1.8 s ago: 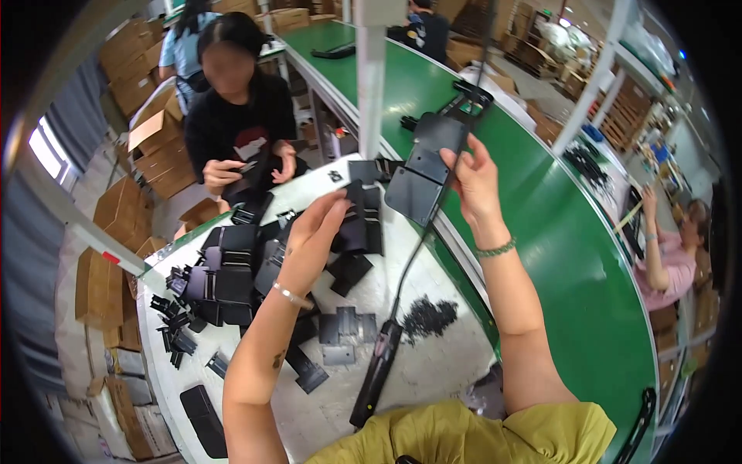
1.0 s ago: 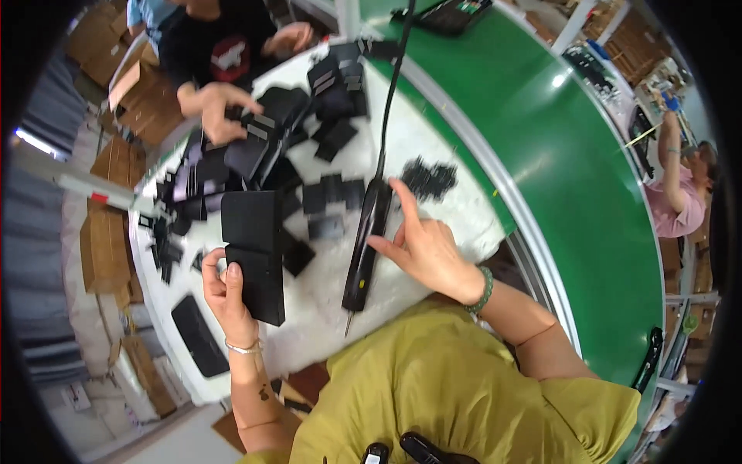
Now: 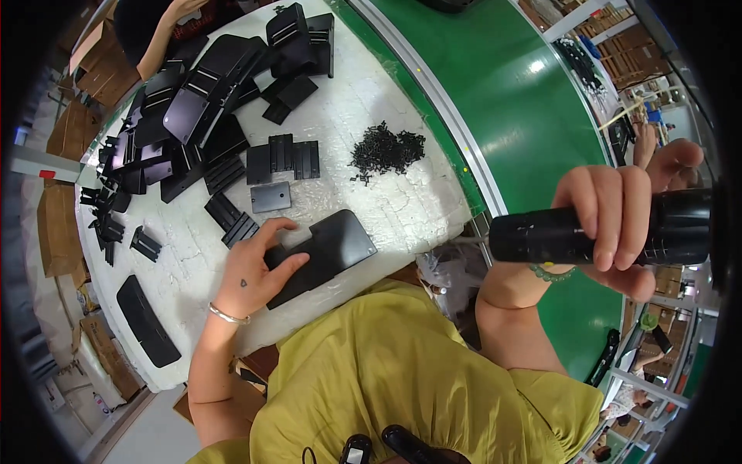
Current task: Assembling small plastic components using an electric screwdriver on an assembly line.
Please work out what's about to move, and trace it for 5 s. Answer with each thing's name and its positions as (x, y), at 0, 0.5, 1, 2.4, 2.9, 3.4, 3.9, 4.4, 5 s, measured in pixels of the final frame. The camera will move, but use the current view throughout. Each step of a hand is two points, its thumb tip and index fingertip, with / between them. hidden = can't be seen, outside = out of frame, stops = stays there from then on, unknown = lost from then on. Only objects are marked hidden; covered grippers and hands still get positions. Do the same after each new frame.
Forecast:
black electric screwdriver: (609, 230) (525, 126) (511, 139) (530, 151) (527, 159) (448, 211) (314, 333) (251, 319) (218, 328)
left hand: (307, 261)/(295, 234) (293, 263)/(286, 239) (361, 221)/(363, 196) (387, 160)/(381, 149) (383, 167)/(374, 155) (334, 197)/(327, 161) (302, 261)/(286, 231) (315, 269)/(301, 239) (316, 266)/(300, 241)
right hand: (633, 299)/(685, 161) (511, 120)/(532, 75) (490, 124)/(506, 104) (554, 151)/(580, 102) (571, 172)/(603, 115) (495, 236)/(554, 159) (370, 345)/(388, 295) (305, 292)/(274, 222) (269, 300)/(243, 251)

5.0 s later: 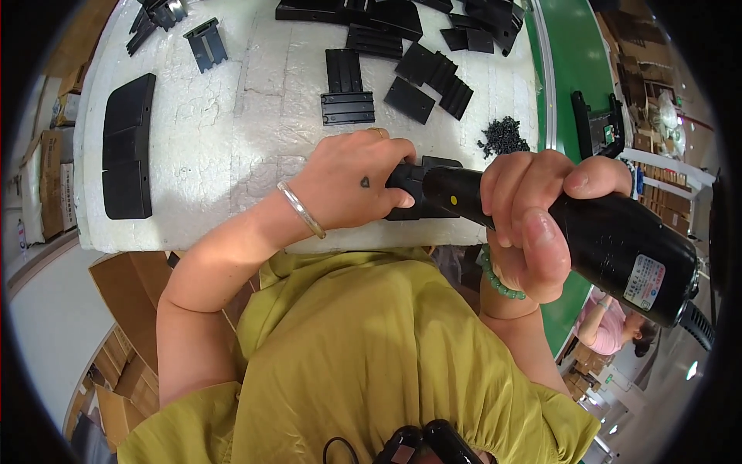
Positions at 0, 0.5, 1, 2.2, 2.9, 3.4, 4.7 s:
black electric screwdriver: (562, 230) (552, 227) (610, 196) (626, 233) (561, 297) (526, 314) (560, 180)
black plastic tray assembly: (402, 191) (404, 192) (399, 187) (411, 195) (406, 188) (398, 188) (469, 174)
left hand: (406, 196)/(406, 161) (404, 197)/(406, 164) (393, 199)/(399, 156) (502, 162)/(506, 150) (404, 178)/(418, 130) (401, 199)/(400, 157) (454, 163)/(461, 122)
right hand: (533, 220)/(585, 168) (488, 225)/(552, 183) (619, 181)/(638, 167) (636, 243)/(662, 226) (546, 335)/(600, 304) (477, 338)/(541, 314) (494, 208)/(522, 130)

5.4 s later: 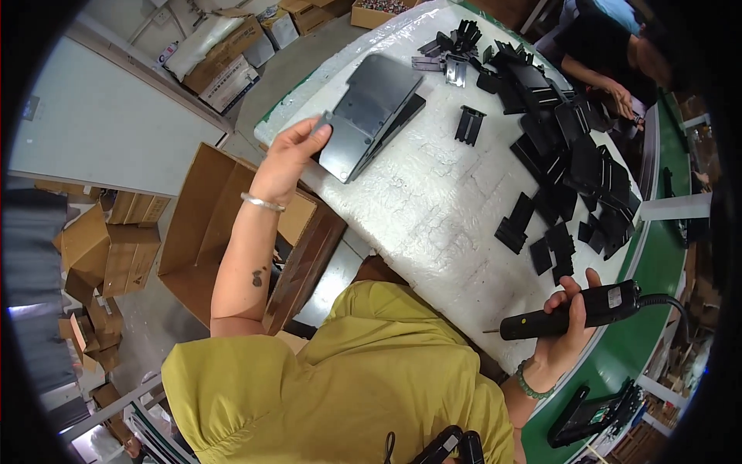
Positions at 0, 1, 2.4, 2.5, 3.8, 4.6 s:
black electric screwdriver: (570, 312) (597, 383) (599, 413) (596, 416) (593, 383) (589, 385)
black plastic tray assembly: hidden hidden (532, 302) (532, 302) (519, 307) (517, 307)
small black rectangular plate: (541, 255) (541, 255) (541, 255) (541, 255) (511, 307) (510, 305)
left hand: (329, 126)/(337, 125) (576, 180)/(604, 159) (538, 338)/(546, 336) (525, 350)/(532, 347) (501, 296)/(516, 291) (506, 293)/(519, 290)
right hand: (578, 298)/(588, 269) (597, 375)/(614, 356) (599, 437)/(627, 427) (590, 436)/(618, 430) (594, 406)/(629, 384) (589, 410)/(624, 384)

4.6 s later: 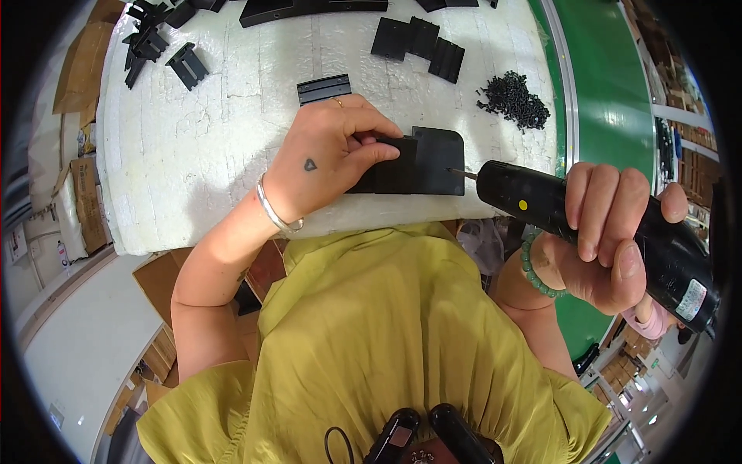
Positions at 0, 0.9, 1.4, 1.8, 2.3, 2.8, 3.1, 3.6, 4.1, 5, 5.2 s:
black electric screwdriver: (597, 226) (589, 225) (557, 202) (520, 203) (634, 101) (627, 114) (651, 174) (633, 235) (548, 258) (528, 265) (634, 232)
black plastic tray assembly: (392, 166) (404, 157) (403, 158) (400, 157) (402, 154) (416, 157) (416, 157) (416, 157) (402, 155) (400, 152) (418, 78)
left hand: (384, 152)/(395, 133) (412, 159)/(404, 127) (412, 154)/(408, 124) (412, 152)/(407, 126) (401, 157)/(400, 116) (433, 110)/(437, 84) (475, 114)/(476, 102) (448, 152)/(458, 142) (405, 151)/(404, 102) (408, 160)/(406, 122) (402, 99)/(388, 56)
right hand: (622, 273)/(671, 201) (572, 267)/(661, 191) (513, 212)/(581, 143) (439, 210)/(517, 165) (639, 66)/(655, 54) (631, 96)/(649, 74) unknown

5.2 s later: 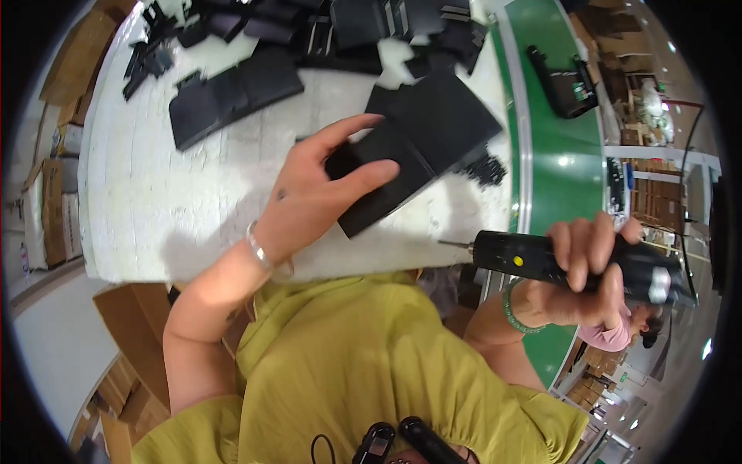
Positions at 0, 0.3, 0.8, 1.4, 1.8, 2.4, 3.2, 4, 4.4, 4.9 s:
black electric screwdriver: (574, 264) (544, 226) (546, 226) (564, 172) (555, 158) (564, 174) (597, 201) (609, 230) (580, 245) (524, 243)
black plastic tray assembly: (408, 151) (490, 196) (443, 218) (113, 211) stops
black plastic tray assembly: (235, 96) (235, 96) (235, 96) (235, 96) (239, 90) (244, 90) (385, 218) stops
left hand: (395, 169)/(382, 125) (474, 229)/(468, 167) (275, 194)/(293, 121) (76, 230)/(60, 213) (217, 125)/(211, 64) (230, 127)/(224, 68) (450, 177)/(467, 153) (468, 171)/(476, 161) (423, 166)/(437, 115) (389, 225)/(385, 191)
right hand: (612, 290)/(634, 229) (507, 250)/(526, 173) (480, 262)/(501, 175) (567, 153)/(581, 132) (545, 139)/(560, 118) (586, 165)/(601, 140) (604, 197)/(626, 162) (617, 255)/(661, 224) (587, 287)/(638, 242) (496, 269)/(547, 220)

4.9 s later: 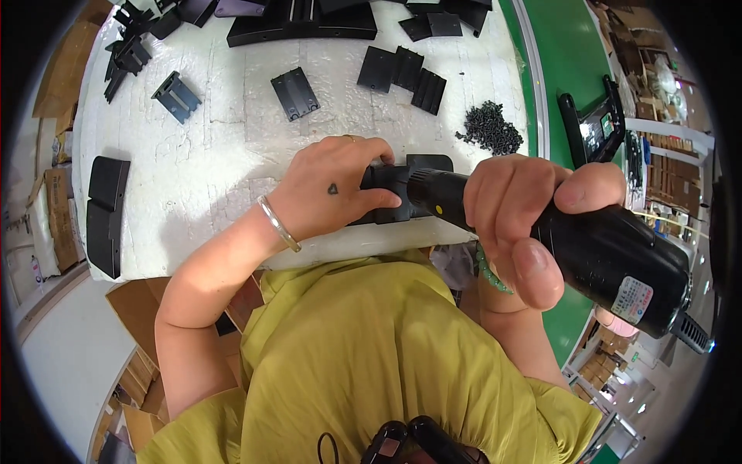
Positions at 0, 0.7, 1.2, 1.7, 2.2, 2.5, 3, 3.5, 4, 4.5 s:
black electric screwdriver: (551, 232) (528, 236) (571, 65) (639, 164) (636, 198) (629, 226) (568, 278) (514, 300) (497, 300) (550, 186)
black plastic tray assembly: (388, 193) (382, 188) (399, 184) (393, 190) (393, 190) (393, 190) (393, 190) (388, 193) (389, 191) (464, 138)
left hand: (394, 200)/(387, 162) (386, 198)/(380, 161) (384, 179)/(383, 133) (451, 106)/(452, 94) (446, 126)/(444, 115) (432, 135)/(441, 129) (373, 144)/(393, 108) (388, 197)/(387, 160) (393, 196)/(390, 160) (436, 179)/(411, 108)
right hand: (514, 263)/(581, 204) (437, 239)/(490, 222) (554, 45)/(568, 39) (655, 183)/(685, 145) (659, 253)/(695, 206) (642, 280)/(687, 240) (560, 328)/(626, 290) (476, 327)/(537, 289) (445, 326)/(499, 300) (512, 226)/(541, 139)

